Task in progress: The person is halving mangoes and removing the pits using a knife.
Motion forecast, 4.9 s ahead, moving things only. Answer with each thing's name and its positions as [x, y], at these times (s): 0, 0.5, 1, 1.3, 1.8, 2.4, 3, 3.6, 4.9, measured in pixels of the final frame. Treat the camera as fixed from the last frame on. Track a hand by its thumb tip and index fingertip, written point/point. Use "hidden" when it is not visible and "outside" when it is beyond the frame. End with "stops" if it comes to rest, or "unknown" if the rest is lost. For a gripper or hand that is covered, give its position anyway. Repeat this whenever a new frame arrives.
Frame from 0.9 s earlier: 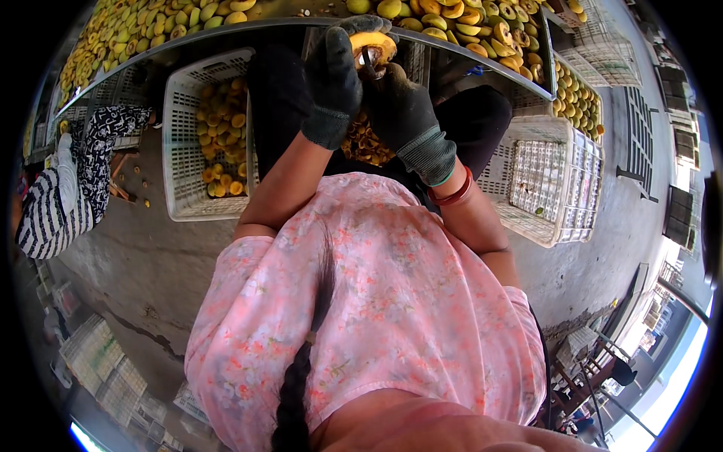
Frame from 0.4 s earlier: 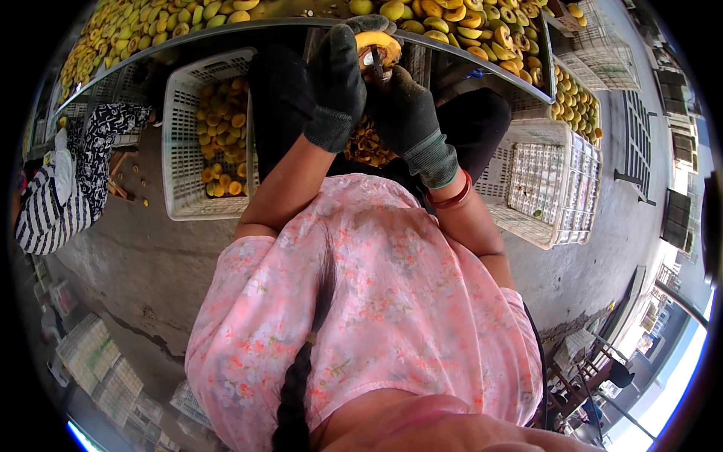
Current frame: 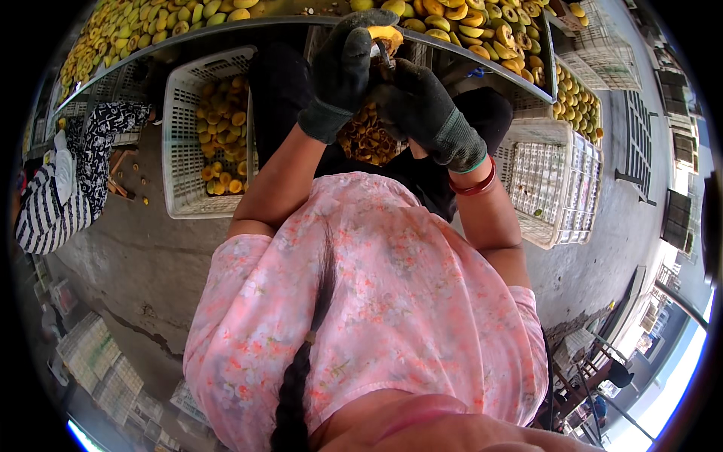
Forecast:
yellow mango half: [383, 38] [382, 29] [387, 34] [390, 34] [384, 29] [381, 53] [365, 36] [381, 42] [371, 29]
small pitting knife: [383, 61] [378, 46] [382, 51] [389, 52] [379, 40] [371, 79] [389, 62] [389, 60] [369, 68]
left hand: [361, 34]/[386, 21] [350, 13]/[379, 11] [346, 8]/[385, 8] [342, 8]/[387, 8] [340, 11]/[379, 14] [360, 25]/[386, 31] [353, 4]/[367, 5] [368, 6]/[391, 11] [350, 11]/[368, 8]
right hand: [371, 90]/[368, 85] [367, 78]/[369, 64] [372, 80]/[372, 50] [378, 78]/[378, 48] [373, 76]/[371, 53] [358, 111]/[356, 112] [375, 87]/[383, 70] [382, 84]/[384, 73] [358, 99]/[359, 96]

